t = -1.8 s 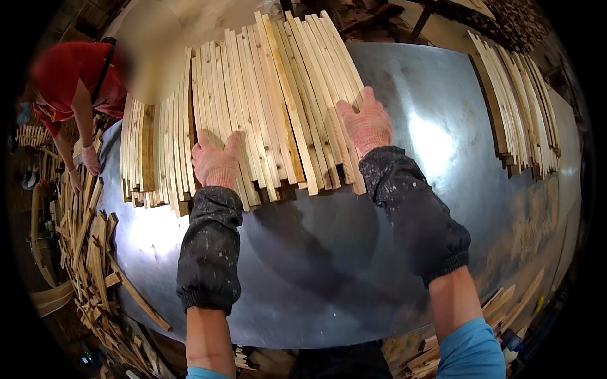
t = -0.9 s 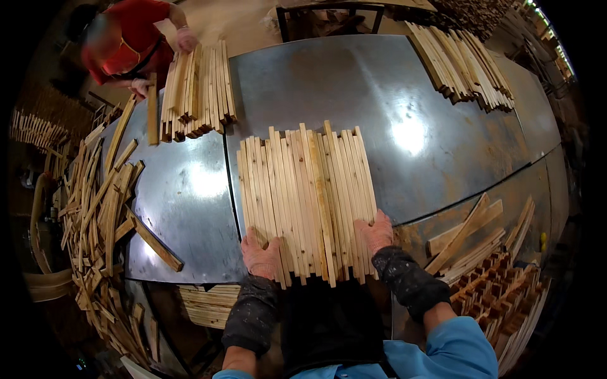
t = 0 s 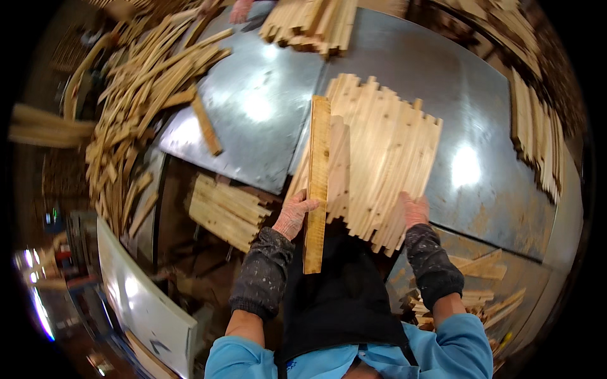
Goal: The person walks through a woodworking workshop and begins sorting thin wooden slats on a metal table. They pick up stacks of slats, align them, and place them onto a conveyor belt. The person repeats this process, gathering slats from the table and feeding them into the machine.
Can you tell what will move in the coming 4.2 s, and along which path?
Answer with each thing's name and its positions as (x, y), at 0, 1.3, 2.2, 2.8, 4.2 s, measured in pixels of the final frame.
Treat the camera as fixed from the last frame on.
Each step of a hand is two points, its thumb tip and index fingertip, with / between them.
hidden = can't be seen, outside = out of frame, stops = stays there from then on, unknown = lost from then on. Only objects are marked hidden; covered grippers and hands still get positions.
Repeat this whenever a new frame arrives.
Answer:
bundle of pale thin wooden slats: (372, 161) (385, 161) (368, 161) (367, 164) (187, 260)
single yellowish wooden slat: (318, 183) (216, 218) hidden hidden hidden
left hand: (317, 201)/(320, 191) (218, 222)/(214, 217) (319, 150)/(315, 141) (323, 163)/(325, 156) (177, 291)/(179, 293)
right hand: (405, 193)/(413, 193) (424, 198)/(439, 197) (412, 189)/(420, 182) (419, 190)/(416, 181) (195, 222)/(193, 209)

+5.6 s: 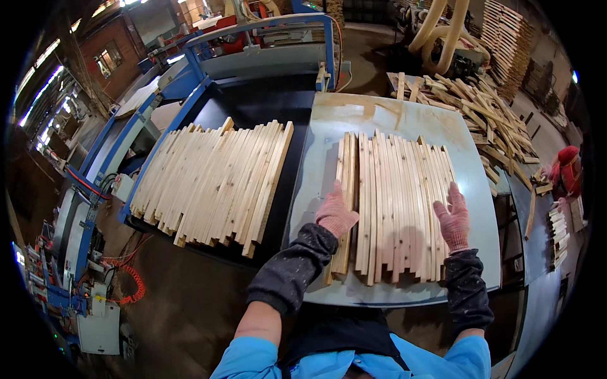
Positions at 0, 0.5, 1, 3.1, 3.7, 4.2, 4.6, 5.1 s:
bundle of pale thin wooden slats: (396, 207) (410, 211) (410, 211) (410, 211) (410, 211) (410, 211) (406, 210) (396, 206)
wide row of pale wooden slats: (211, 182) (212, 185) (210, 184) (262, 114) (262, 114) (262, 114) hidden hidden
left hand: (353, 213)/(333, 183) (294, 200)/(285, 176) (243, 202)/(228, 180) (276, 298)/(274, 300) (363, 345)/(368, 342) (310, 262)/(317, 247) (328, 264)/(329, 237) (360, 238)/(350, 208)
right hand: (436, 204)/(452, 184) (301, 251)/(313, 228) (290, 191)/(300, 181) (336, 361)/(338, 358) (393, 364)/(394, 359) (465, 268)/(475, 262) (467, 230)/(477, 223) (460, 198)/(459, 210)

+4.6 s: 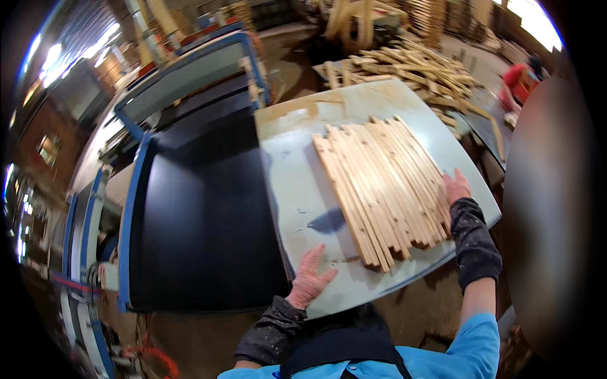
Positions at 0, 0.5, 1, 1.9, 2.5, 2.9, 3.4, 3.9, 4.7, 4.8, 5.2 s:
bundle of pale thin wooden slats: (384, 188) (375, 188) (290, 219) (161, 252) hidden hidden hidden hidden hidden hidden hidden
left hand: (336, 270)/(323, 244) (355, 233)/(332, 209) (269, 259)/(245, 236) (134, 261)/(133, 254) (408, 309)/(413, 301) (464, 305)/(461, 301) (513, 264)/(509, 261) (518, 239)/(512, 239) (536, 214)/(531, 216) (538, 216)/(533, 217) (549, 226)/(545, 226)
right hand: (447, 180)/(454, 171) (429, 155)/(431, 167) (355, 202)/(365, 198) (175, 274)/(175, 269) (423, 346)/(420, 331) (458, 339)/(453, 331) (485, 319)/(483, 321) (510, 290)/(504, 288) (532, 261)/(528, 263) (533, 267)/(531, 270) (550, 284)/(548, 291)

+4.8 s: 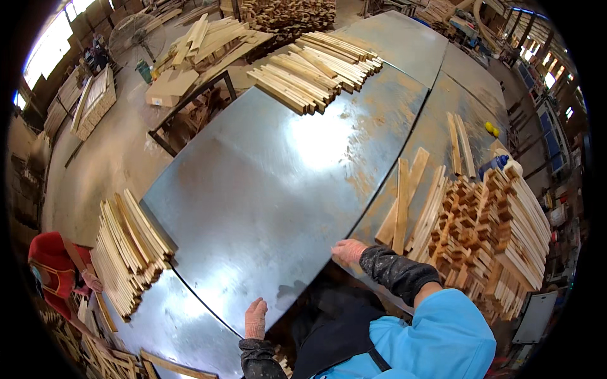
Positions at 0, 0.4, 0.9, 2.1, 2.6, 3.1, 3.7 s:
bundle of thin slats and wider boards: (292, 83) (292, 83) (292, 83) (290, 84) (289, 84) (280, 103) (250, 201)
left hand: (266, 301)/(265, 297) (266, 240)/(261, 240) (297, 179)/(285, 160) (290, 117)/(271, 110) (291, 118)/(272, 110) (266, 140)/(255, 132) (253, 266)/(239, 264)
right hand: (336, 252)/(336, 244) (344, 161)/(351, 156) (342, 108)/(355, 102) (318, 83)/(332, 77) (327, 88)/(335, 85) (313, 119)/(324, 119) (299, 223)/(309, 212)

